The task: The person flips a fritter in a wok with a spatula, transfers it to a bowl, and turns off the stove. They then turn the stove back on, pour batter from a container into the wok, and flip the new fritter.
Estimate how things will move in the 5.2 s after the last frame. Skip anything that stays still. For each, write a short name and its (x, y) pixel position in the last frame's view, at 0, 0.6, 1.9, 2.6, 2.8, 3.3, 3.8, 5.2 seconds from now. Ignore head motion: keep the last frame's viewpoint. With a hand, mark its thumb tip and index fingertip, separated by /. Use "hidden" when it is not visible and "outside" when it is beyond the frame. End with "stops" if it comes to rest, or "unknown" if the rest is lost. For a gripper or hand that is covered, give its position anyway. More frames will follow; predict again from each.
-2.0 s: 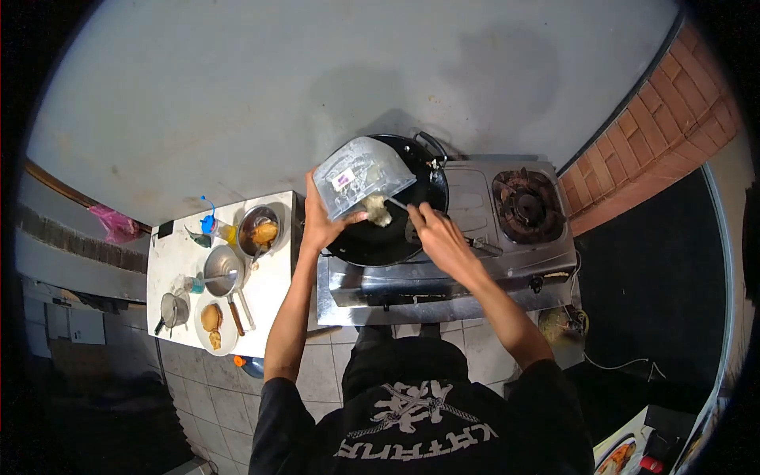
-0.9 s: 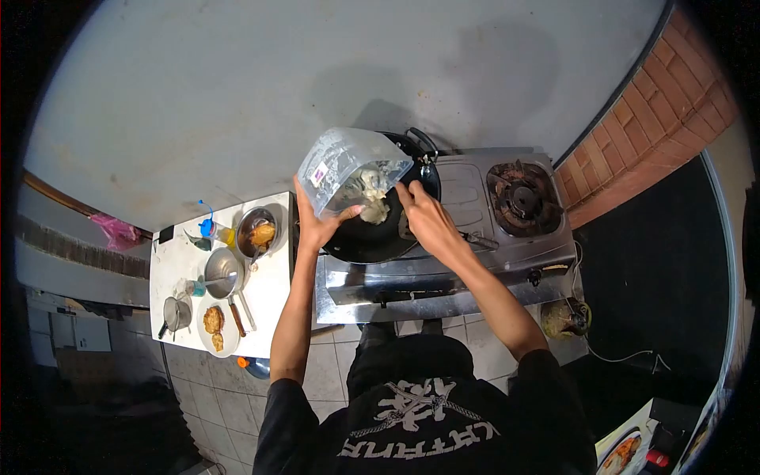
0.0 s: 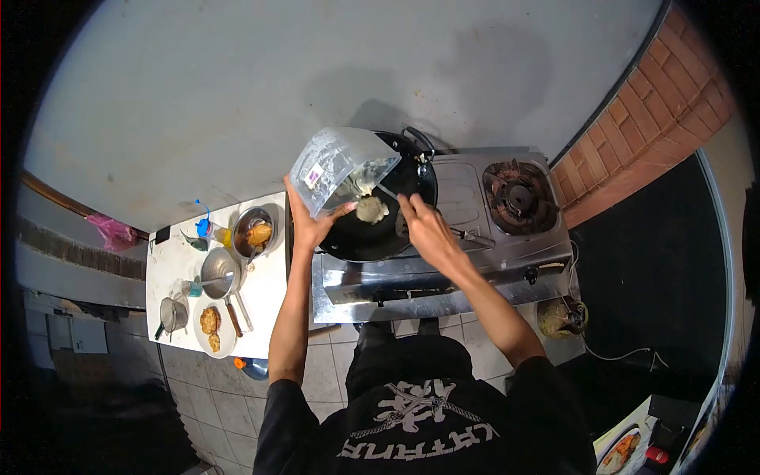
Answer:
clear plastic batter container: (341, 170) (339, 161) (339, 174) (330, 178) (322, 178) (339, 173) (352, 180) (347, 194)
metal spoon: (384, 189) (368, 179) (383, 198) (378, 202) (383, 197) (385, 179) (392, 180) (395, 206)
left hand: (356, 204)/(308, 170) (355, 192)/(304, 165) (358, 208)/(305, 179) (352, 208)/(296, 181) (346, 207)/(287, 182) (344, 207)/(306, 179) (365, 211)/(305, 186) (367, 230)/(297, 207)
right hand: (418, 221)/(405, 196) (401, 200)/(393, 174) (424, 231)/(411, 207) (418, 231)/(404, 209) (426, 232)/(413, 209) (414, 204)/(401, 181) (414, 194)/(406, 171) (429, 233)/(412, 209)

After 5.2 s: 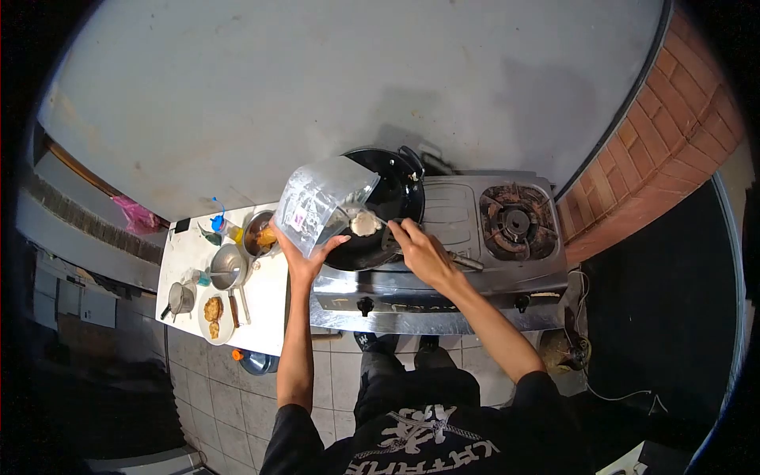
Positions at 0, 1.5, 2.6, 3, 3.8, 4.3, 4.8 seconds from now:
clear plastic batter container: (324, 203) (454, 166) (528, 212) stops
metal spoon: (376, 220) (499, 203) (538, 237) (537, 231) (537, 231) hidden hidden
left hand: (346, 239)/(287, 212) (453, 193)/(415, 165) (505, 195)/(487, 190) (475, 276)/(481, 260) (289, 243)/(288, 238) (315, 316)/(317, 310) (326, 337)/(327, 329)
right hand: (409, 249)/(393, 224) (519, 219)/(512, 216) (548, 243)/(546, 242) (556, 252)/(575, 238) (454, 281)/(453, 263) (366, 309)/(373, 312) (367, 307)/(376, 312)

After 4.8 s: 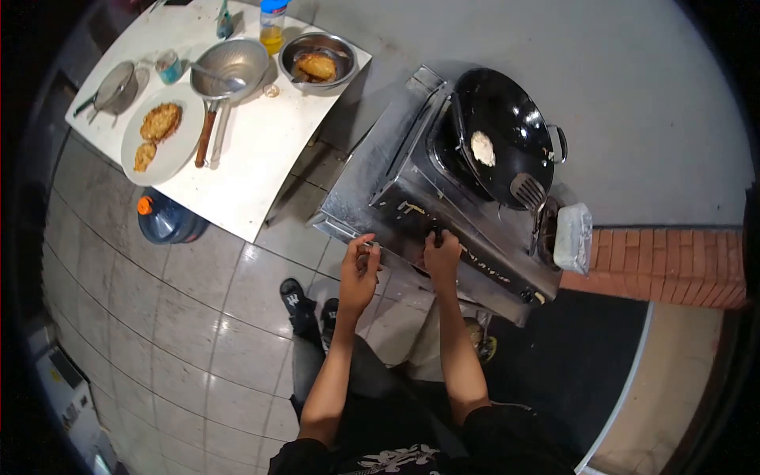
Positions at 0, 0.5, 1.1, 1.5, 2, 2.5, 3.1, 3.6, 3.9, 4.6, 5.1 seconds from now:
left hand: (378, 248)/(374, 237) (360, 263)/(358, 252) (344, 281)/(343, 267) (335, 288)/(335, 272) (337, 286)/(336, 272) (354, 260)/(354, 247) (363, 270)/(359, 256) (354, 280)/(351, 267) (351, 283)/(349, 269) (353, 282)/(352, 269) (357, 280)/(355, 266)

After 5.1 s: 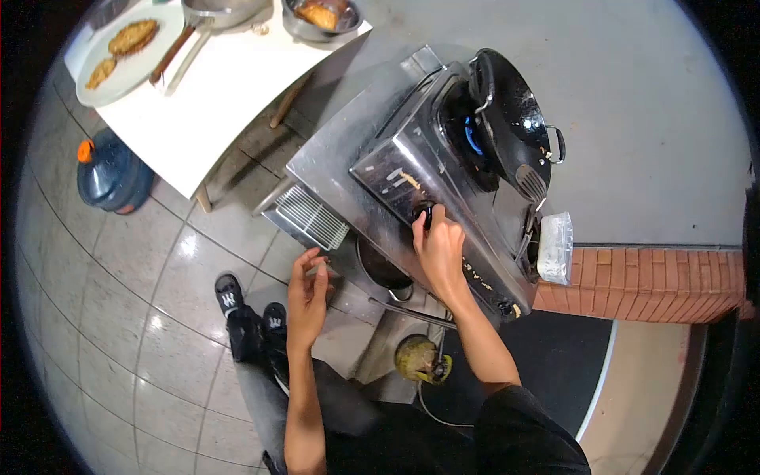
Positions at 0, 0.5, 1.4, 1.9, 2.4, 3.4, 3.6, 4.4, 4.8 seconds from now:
slotted metal spatula: (533, 211) (533, 211) (536, 218) (593, 191) (600, 164) (583, 161) stops
left hand: (323, 266)/(320, 250) (389, 218)/(381, 197) (485, 73)/(462, 63) (467, 71)/(446, 62) (483, 79)/(466, 66) (481, 81)/(466, 68) (480, 81)/(465, 67) (492, 83)/(470, 67) (490, 84)/(471, 64)
right hand: (422, 215)/(431, 222) (514, 262)/(523, 264) (527, 255)/(533, 249) (582, 230)/(579, 227) (596, 169)/(593, 179) (583, 148)/(581, 158) (581, 144)/(579, 153) (583, 156)/(578, 170) (581, 156)/(575, 167)

